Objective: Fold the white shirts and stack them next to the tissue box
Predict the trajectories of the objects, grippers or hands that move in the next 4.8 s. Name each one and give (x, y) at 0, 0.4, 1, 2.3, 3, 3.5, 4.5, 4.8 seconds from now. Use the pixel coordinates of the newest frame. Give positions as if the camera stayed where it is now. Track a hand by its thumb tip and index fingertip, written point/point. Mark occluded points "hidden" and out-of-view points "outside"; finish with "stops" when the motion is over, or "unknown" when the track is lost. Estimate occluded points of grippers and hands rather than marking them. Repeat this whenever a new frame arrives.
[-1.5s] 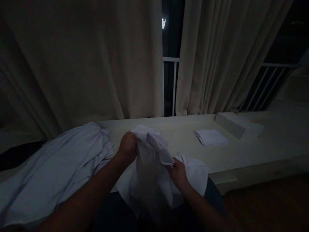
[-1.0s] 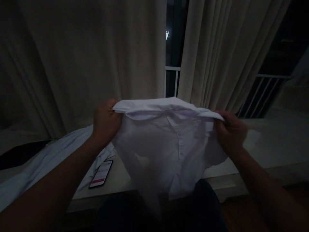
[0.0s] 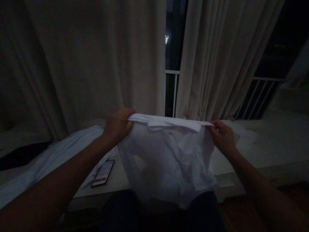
white button-up shirt: (167, 158) (170, 156) (159, 206) (163, 178) stops
left hand: (131, 118)/(136, 114) (114, 104)/(113, 104) (130, 153)/(125, 150) (158, 149)/(156, 146) (156, 149)/(151, 145) stops
right hand: (208, 124)/(208, 125) (220, 121)/(220, 124) (191, 154)/(192, 151) (164, 151)/(162, 148) (169, 143)/(167, 140) (164, 146)/(162, 143) (162, 143)/(161, 141) (168, 145)/(167, 143)

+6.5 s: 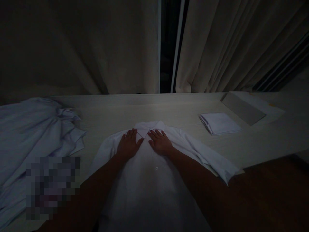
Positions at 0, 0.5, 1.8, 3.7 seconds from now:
white button-up shirt: (155, 179) (154, 179) (155, 169) (153, 178)
left hand: (142, 140)/(137, 130) (138, 138)/(134, 131) (140, 144)/(136, 132) (117, 144)/(118, 143)

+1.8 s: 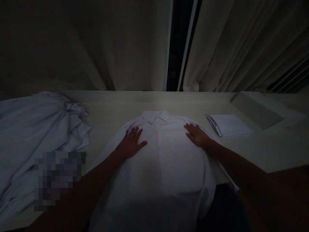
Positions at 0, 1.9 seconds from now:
white button-up shirt: (160, 169) (161, 181)
left hand: (146, 143)/(142, 130) (125, 143)/(125, 141)
right hand: (188, 134)/(185, 127) (162, 166)/(162, 153)

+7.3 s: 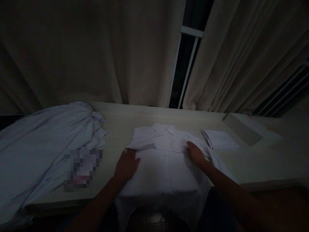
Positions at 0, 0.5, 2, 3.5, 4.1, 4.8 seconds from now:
left hand: (140, 159)/(138, 151) (143, 162)/(138, 153) (137, 137)/(138, 134) (134, 135)/(131, 138) (135, 150)/(131, 143) (126, 158)/(121, 155)
right hand: (189, 150)/(188, 143) (190, 151)/(187, 150) (162, 149)/(162, 148) (160, 149)/(162, 144) (162, 147)/(164, 143) (183, 143)/(183, 142)

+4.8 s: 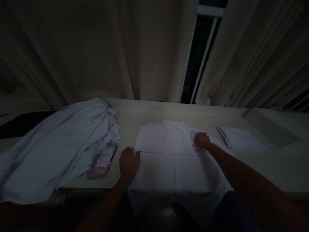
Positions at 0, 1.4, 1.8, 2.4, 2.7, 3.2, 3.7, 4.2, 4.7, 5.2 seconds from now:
left hand: (139, 152)/(133, 148) (139, 140)/(136, 144) (139, 141)/(135, 144) (153, 141)/(149, 137) (173, 155)/(171, 144) (149, 138)/(146, 132) (152, 139)/(147, 130) (149, 151)/(146, 139) (141, 153)/(137, 142) (133, 179)/(124, 183)
right hand: (196, 140)/(195, 139) (203, 144)/(204, 141) unknown

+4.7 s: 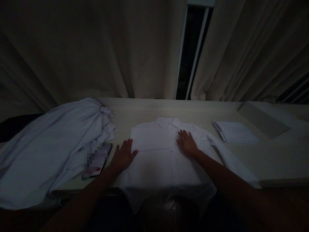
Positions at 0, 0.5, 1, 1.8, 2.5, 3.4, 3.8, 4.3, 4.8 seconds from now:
white button-up shirt: (168, 161) (171, 164) (171, 166) (167, 164) (169, 163) (174, 162) (176, 159) (172, 155) (165, 154)
left hand: (136, 152)/(132, 141) (129, 178)/(120, 182) (130, 189)/(128, 189) (115, 200)/(121, 202) (140, 188)/(137, 176) (170, 150)/(170, 143) (177, 143)/(175, 134) (176, 138)/(173, 131) (201, 164)/(200, 151)
right hand: (176, 142)/(178, 134) (183, 158)/(183, 148) (177, 150)/(177, 143) (137, 150)/(137, 142) (191, 163)/(194, 154) (198, 170)/(197, 166) (198, 169)/(200, 158) (203, 146)/(201, 142) (190, 130)/(189, 128)

